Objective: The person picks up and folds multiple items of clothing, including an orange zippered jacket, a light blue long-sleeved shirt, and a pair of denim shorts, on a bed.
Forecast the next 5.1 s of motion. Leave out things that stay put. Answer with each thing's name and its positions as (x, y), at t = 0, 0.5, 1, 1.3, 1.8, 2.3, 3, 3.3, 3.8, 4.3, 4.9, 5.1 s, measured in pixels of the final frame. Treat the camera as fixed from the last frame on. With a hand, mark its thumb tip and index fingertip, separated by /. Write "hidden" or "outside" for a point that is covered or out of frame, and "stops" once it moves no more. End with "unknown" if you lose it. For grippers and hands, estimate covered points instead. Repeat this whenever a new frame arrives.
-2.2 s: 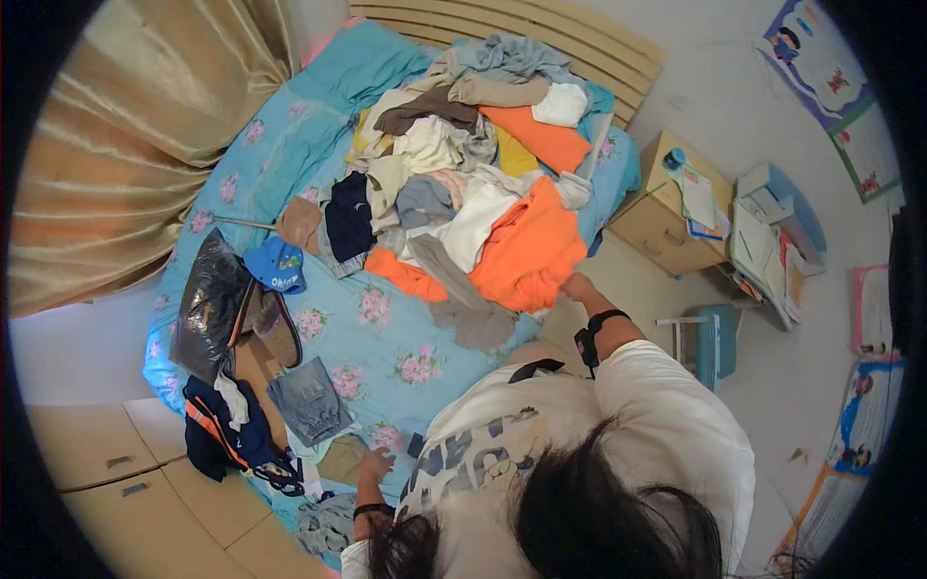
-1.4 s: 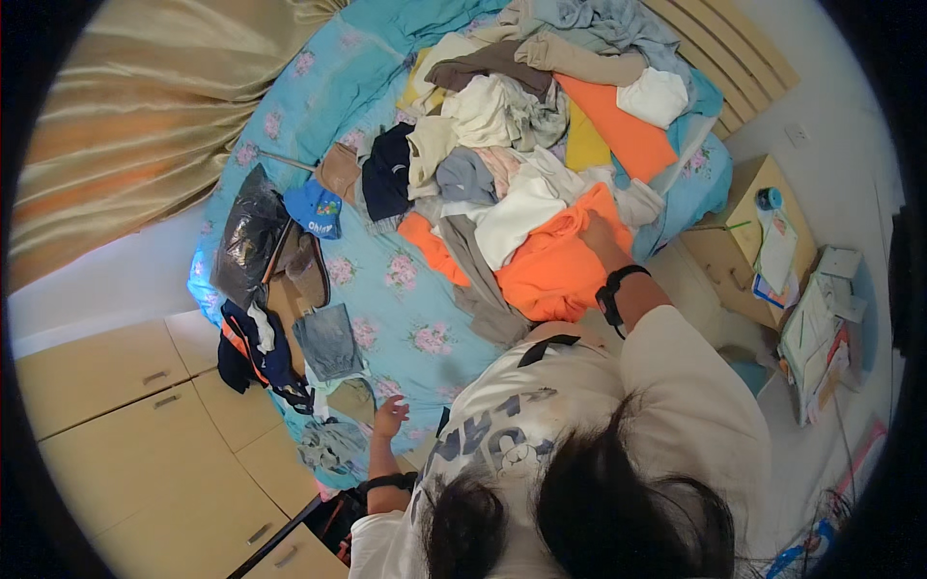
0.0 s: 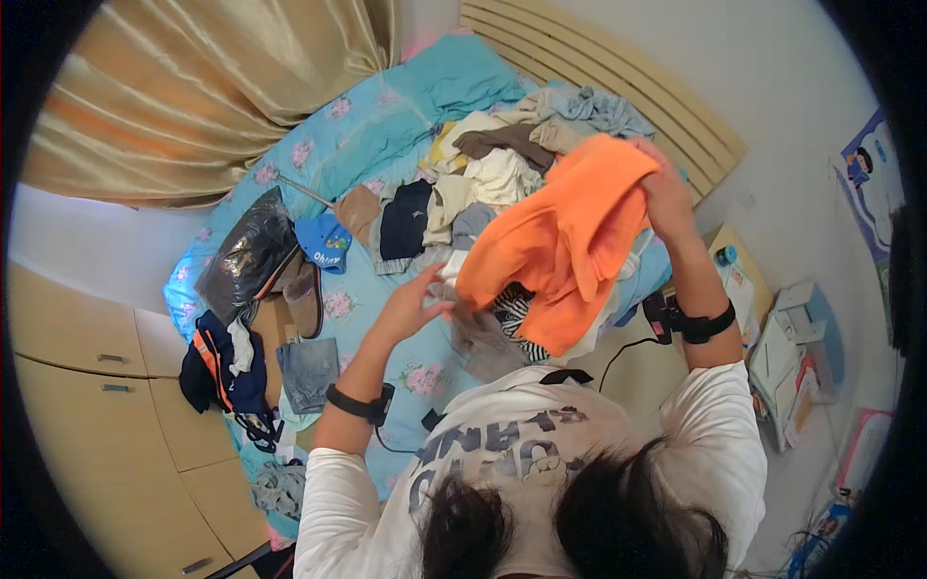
orange zippered fleece jacket: (568, 234) (512, 198) (596, 196) (626, 238) (456, 333) (387, 365) stops
left hand: (448, 307)/(439, 264) (383, 243)/(392, 238) (502, 356)/(487, 304) (482, 307)/(484, 296) (275, 432)/(280, 432) (206, 488)/(210, 482) (373, 483)/(371, 477) (358, 462)/(359, 459) (364, 464)/(364, 460) (384, 554)/(381, 549) outside outside
right hand: (626, 168)/(608, 152) (652, 31)/(624, 10) (627, 106)/(593, 74) (725, 213)/(713, 164) (606, 233)/(605, 199) (412, 245)/(386, 217) (635, 327)/(634, 331) (614, 327)/(613, 331) (599, 339)/(599, 339) (542, 313)/(541, 315) (542, 340)/(539, 342) (527, 352)/(526, 353)

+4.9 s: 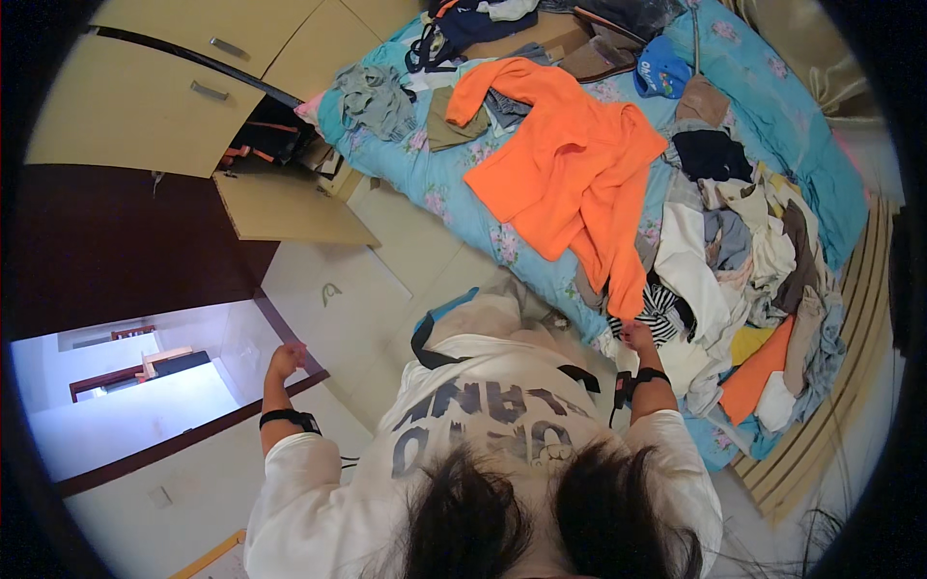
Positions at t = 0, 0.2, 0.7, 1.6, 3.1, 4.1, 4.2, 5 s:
small blue stool: (452, 305) (452, 305) (452, 305) (452, 348) (498, 316) stops
left hand: (300, 351)/(303, 346) (293, 334)/(297, 330) (335, 202)/(343, 197) (424, 167)/(424, 165) (448, 183)/(449, 171) (436, 248)/(437, 242) (420, 252)/(419, 250) (396, 330)/(399, 332)
right hand: (625, 325)/(621, 323) (612, 312)/(610, 311) (587, 367)/(590, 361) (448, 356)/(459, 352) (579, 306)/(586, 299) (540, 318)/(545, 319) (536, 311)/(540, 311) (453, 273)/(454, 263)

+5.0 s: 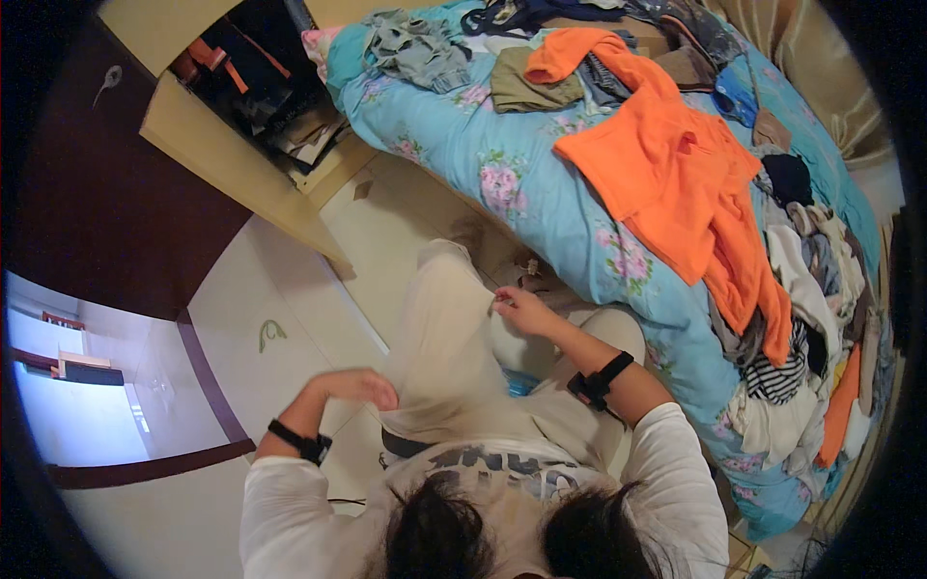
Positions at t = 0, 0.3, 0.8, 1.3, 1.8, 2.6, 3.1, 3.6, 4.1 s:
left hand: (388, 401)/(392, 405) (422, 259)/(423, 256) (441, 256)/(428, 269) (429, 260)/(426, 273) (438, 355)/(422, 350) (578, 299)/(570, 299) (555, 284)/(553, 281) (540, 380)/(538, 386) (554, 301)/(556, 291)
right hand: (497, 310)/(497, 295) (503, 273)/(492, 264) (465, 257)/(465, 263) (472, 251)/(473, 262) (473, 355)/(479, 349) (628, 318)/(625, 324) (622, 308)/(620, 315) (618, 399)/(616, 402) (623, 325)/(608, 326)

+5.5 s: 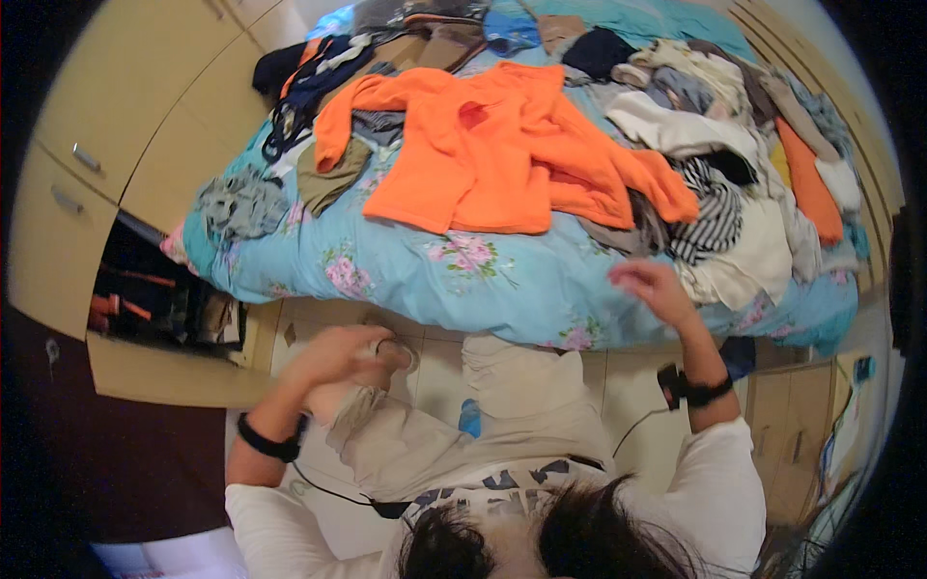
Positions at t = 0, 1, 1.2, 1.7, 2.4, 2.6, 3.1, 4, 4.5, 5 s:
orange zippered fleece jacket: (485, 152) (534, 156) (483, 220) (464, 232) (493, 230) (490, 224) (488, 227) (488, 240) (495, 224) (490, 237)
left hand: (379, 363)/(388, 337) (378, 213)/(376, 193) (397, 359)/(411, 334) (371, 341)/(381, 318) (435, 314)/(439, 302) (433, 314)/(438, 304) (405, 240)/(408, 229) (453, 110)/(446, 99) (502, 130)/(504, 108) (453, 148)/(454, 124)
right hand: (619, 291)/(613, 278) (702, 126)/(694, 113) (548, 372)/(549, 355) (558, 285)/(555, 273) (696, 171)/(705, 161) (805, 87)/(799, 82) (630, 169)/(628, 145) unknown

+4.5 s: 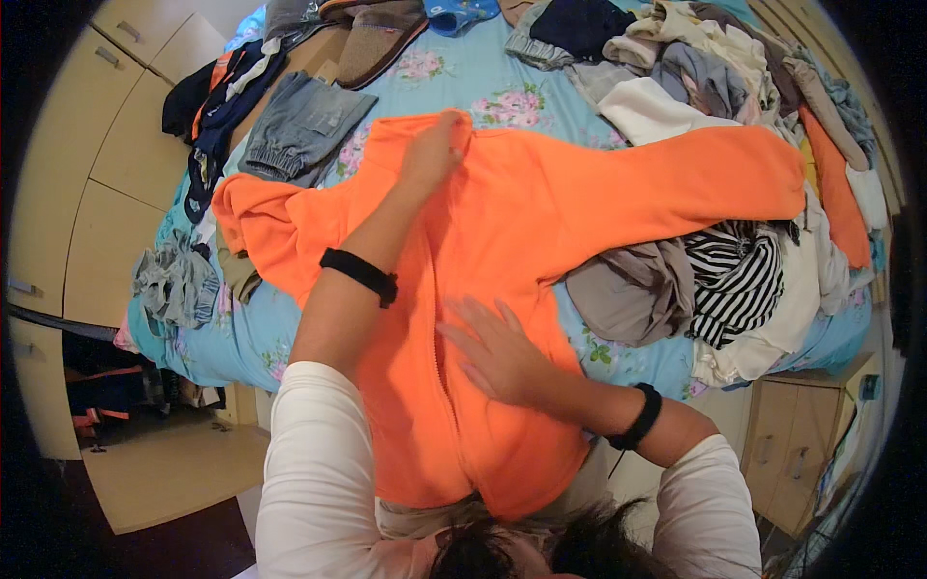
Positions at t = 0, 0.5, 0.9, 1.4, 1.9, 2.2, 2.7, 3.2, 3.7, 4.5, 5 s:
orange zippered fleece jacket: (456, 289) (452, 309) (449, 325) (456, 358) (461, 352) (457, 385) (457, 387) (457, 381) (451, 381) (451, 392) (456, 393)
left hand: (453, 149)/(453, 117) (385, 196)/(381, 160) (326, 446)/(320, 423) (385, 475)/(371, 443) (361, 470)/(355, 450) (347, 491)/(342, 473) (447, 484)/(449, 470) (449, 485)/(455, 471) (454, 492)/(459, 485) (460, 497)/(467, 490) (464, 504)/(475, 502)
right hand: (465, 371)/(450, 337) (524, 492)/(506, 470) (589, 456)/(596, 419) (615, 500)/(626, 486) (610, 490)/(610, 468) (558, 509)/(558, 496) (526, 500)/(519, 483) (506, 484)/(496, 471) (493, 468)/(498, 459) (491, 503)/(493, 496) (488, 495)/(493, 493)

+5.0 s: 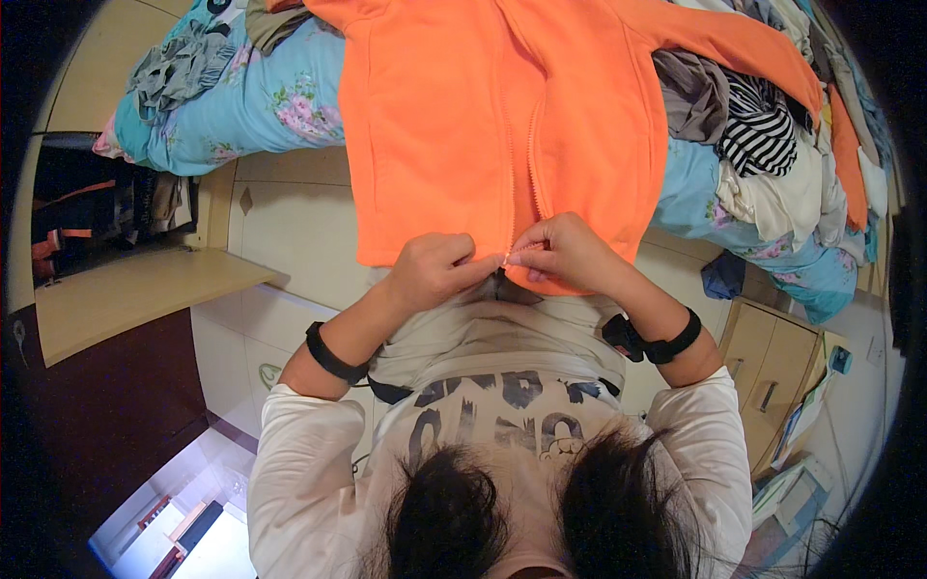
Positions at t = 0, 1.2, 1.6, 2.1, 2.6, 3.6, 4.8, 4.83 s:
orange zippered fleece jacket: (504, 116) (505, 117) (506, 119) (504, 114) (500, 109) (500, 109) (511, 88) (509, 88)
left hand: (480, 271)/(500, 259) (478, 270)/(501, 255) (480, 271)/(502, 262) (497, 289)/(463, 284) (372, 265)/(359, 212) (336, 263)/(348, 231) outside outside
right hand: (514, 257)/(516, 263) (514, 261)/(514, 263) (514, 261)/(518, 265) (521, 262)/(525, 258) (628, 285)/(647, 236) (661, 264)/(655, 235) (538, 147)/(531, 132) (538, 152)/(526, 129)

